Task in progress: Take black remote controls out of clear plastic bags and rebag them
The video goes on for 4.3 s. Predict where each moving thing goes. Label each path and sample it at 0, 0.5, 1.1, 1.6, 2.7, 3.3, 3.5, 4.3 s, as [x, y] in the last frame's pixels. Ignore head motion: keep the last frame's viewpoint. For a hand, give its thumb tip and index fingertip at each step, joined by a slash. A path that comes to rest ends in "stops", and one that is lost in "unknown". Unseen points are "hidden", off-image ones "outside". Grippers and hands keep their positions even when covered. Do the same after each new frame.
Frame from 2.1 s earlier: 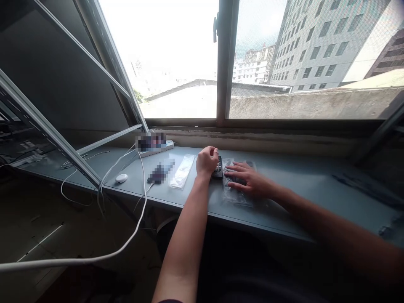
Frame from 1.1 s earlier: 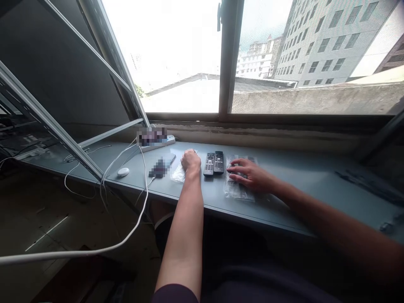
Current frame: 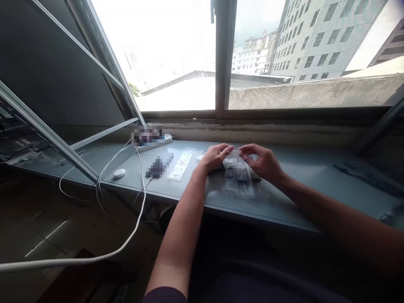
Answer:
clear plastic bag: [226, 154] [229, 145] [230, 137] [214, 138] [227, 155] [229, 155] [229, 155] [231, 153]
left hand: [232, 148]/[235, 153] [211, 146]/[216, 142] [207, 135]/[205, 136] [197, 132]/[197, 133] [226, 150]/[228, 150] [232, 150]/[236, 148] [233, 151]/[238, 149] [227, 150]/[234, 147]
right hand: [239, 154]/[238, 152] [247, 147]/[246, 147] [255, 139]/[258, 139] [251, 143]/[256, 139] [236, 159]/[230, 152] stops

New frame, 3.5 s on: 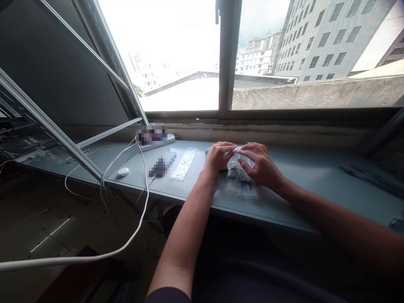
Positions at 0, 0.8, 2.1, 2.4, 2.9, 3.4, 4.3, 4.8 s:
clear plastic bag: [234, 155] [235, 153] [219, 146] [220, 147] [218, 147] [208, 143] [203, 142] [205, 142]
left hand: [236, 151]/[241, 149] [230, 150]/[237, 147] [202, 138]/[205, 134] [201, 138]/[207, 135] [196, 138]/[202, 134] [206, 137]/[210, 134] [200, 136]/[203, 134] [203, 136]/[205, 134]
right hand: [239, 160]/[234, 153] [240, 158]/[235, 150] [236, 165]/[231, 158] [235, 168]/[228, 157] [235, 168]/[227, 158] [234, 168]/[232, 146] [227, 184]/[218, 172] [225, 190]/[220, 178]

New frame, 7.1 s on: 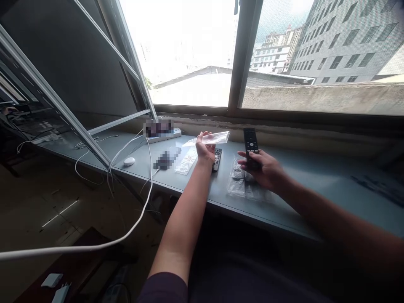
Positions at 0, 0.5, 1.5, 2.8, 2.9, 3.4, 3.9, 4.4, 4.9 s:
black remote control: [252, 149] [253, 152] [252, 156] [258, 156] [259, 155] [254, 159] [251, 160] [253, 153] [248, 160]
left hand: [202, 132]/[206, 132] [206, 132]/[209, 131] [206, 133]/[209, 132] [210, 132]/[211, 132] [211, 132]/[211, 131] [212, 131]/[211, 131] [212, 131]/[210, 131] [200, 132]/[198, 130] [205, 131]/[203, 129]
right hand: [247, 154]/[250, 153] [254, 147]/[246, 151] [253, 148]/[246, 152] [255, 152]/[249, 147] [254, 153]/[251, 149] [249, 159]/[245, 154] [247, 159]/[244, 157] [249, 156]/[249, 148] [244, 162]/[243, 156]

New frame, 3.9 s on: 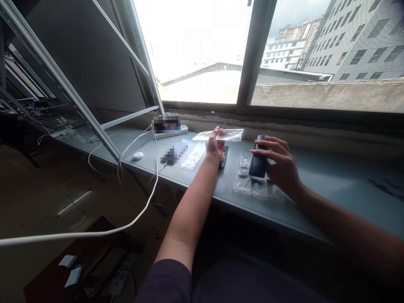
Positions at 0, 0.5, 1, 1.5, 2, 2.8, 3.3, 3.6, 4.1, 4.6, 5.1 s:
clear plastic bag: [219, 135] [208, 134] [212, 133] [212, 133] [215, 132] [224, 131] [232, 127] [238, 123] [233, 129] [232, 134] [226, 131]
black remote control: [259, 157] [261, 150] [256, 157] [255, 155] [257, 150] [252, 153] [255, 155] [258, 151] [255, 156] [258, 154] [250, 146]
left hand: [219, 127]/[217, 128] [207, 129]/[205, 126] [212, 127]/[210, 126] [211, 127]/[210, 126] [214, 126]/[213, 123] [233, 125]/[234, 125] [254, 138]/[252, 136] [259, 130]/[258, 133] [254, 139]/[255, 143] [253, 144]/[249, 148] [247, 137]/[244, 141]
right hand: [254, 157]/[252, 154] [257, 153]/[257, 145] [252, 159]/[251, 153] [251, 161]/[249, 154] [258, 152]/[259, 137] [252, 154]/[251, 146] [254, 154]/[256, 143] [256, 151]/[261, 139] [256, 153]/[257, 147] [269, 143]/[264, 141] [259, 146]/[260, 142]

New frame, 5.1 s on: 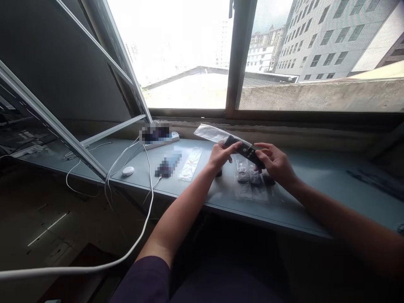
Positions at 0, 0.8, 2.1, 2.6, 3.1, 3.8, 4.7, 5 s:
clear plastic bag: [220, 137] [220, 135] [222, 138] [221, 138] [225, 138] [226, 140] [230, 144] [231, 142]
black remote control: [246, 151] [243, 143] [233, 143] [226, 140] [224, 136] [220, 137] [221, 143] [223, 141]
left hand: [243, 143]/[239, 146] [232, 133]/[232, 135] [227, 132]/[225, 133] [227, 134]/[226, 134] [245, 145]/[242, 145] [241, 141]/[237, 141] [218, 134]/[221, 138] [220, 137]/[219, 140]
right hand: [255, 151]/[254, 146] [259, 149]/[257, 146] [253, 152]/[251, 147] [249, 158]/[245, 147] [247, 163]/[244, 142] [254, 153]/[249, 151] [250, 156]/[243, 154] [253, 154]/[245, 152]

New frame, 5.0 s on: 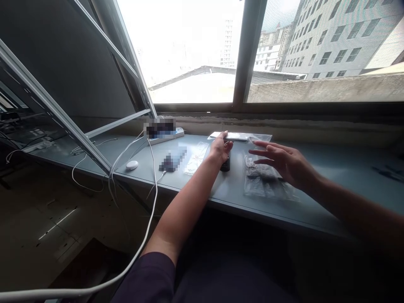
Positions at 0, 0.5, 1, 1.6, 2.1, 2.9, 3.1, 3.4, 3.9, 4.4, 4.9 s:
clear plastic bag: [239, 136] [238, 135] [243, 142] [244, 143] [246, 139] [248, 146] [251, 149] [253, 148] [250, 157] [248, 167] [242, 171]
black remote control: [230, 136] [229, 134] [241, 141] [242, 141] [244, 137] [247, 144] [250, 146] [252, 147] [250, 156] [248, 165] [241, 169]
left hand: [227, 131]/[226, 134] [226, 128]/[222, 132] [243, 131]/[236, 133] [240, 128]/[236, 132] [243, 126]/[241, 129] [237, 127]/[235, 133] [238, 130]/[236, 135] [245, 134]/[239, 135] [244, 143]/[240, 143] [245, 149]/[242, 152] [244, 153]/[240, 152]
right hand: [265, 146]/[256, 144] [263, 148]/[255, 141] [258, 153]/[252, 157] [261, 148]/[253, 156] [260, 149]/[249, 155] [263, 151]/[253, 159] [262, 156]/[252, 162] [260, 161]/[253, 164] [254, 166]/[246, 160] [248, 174]/[243, 173] [249, 173]/[244, 172]

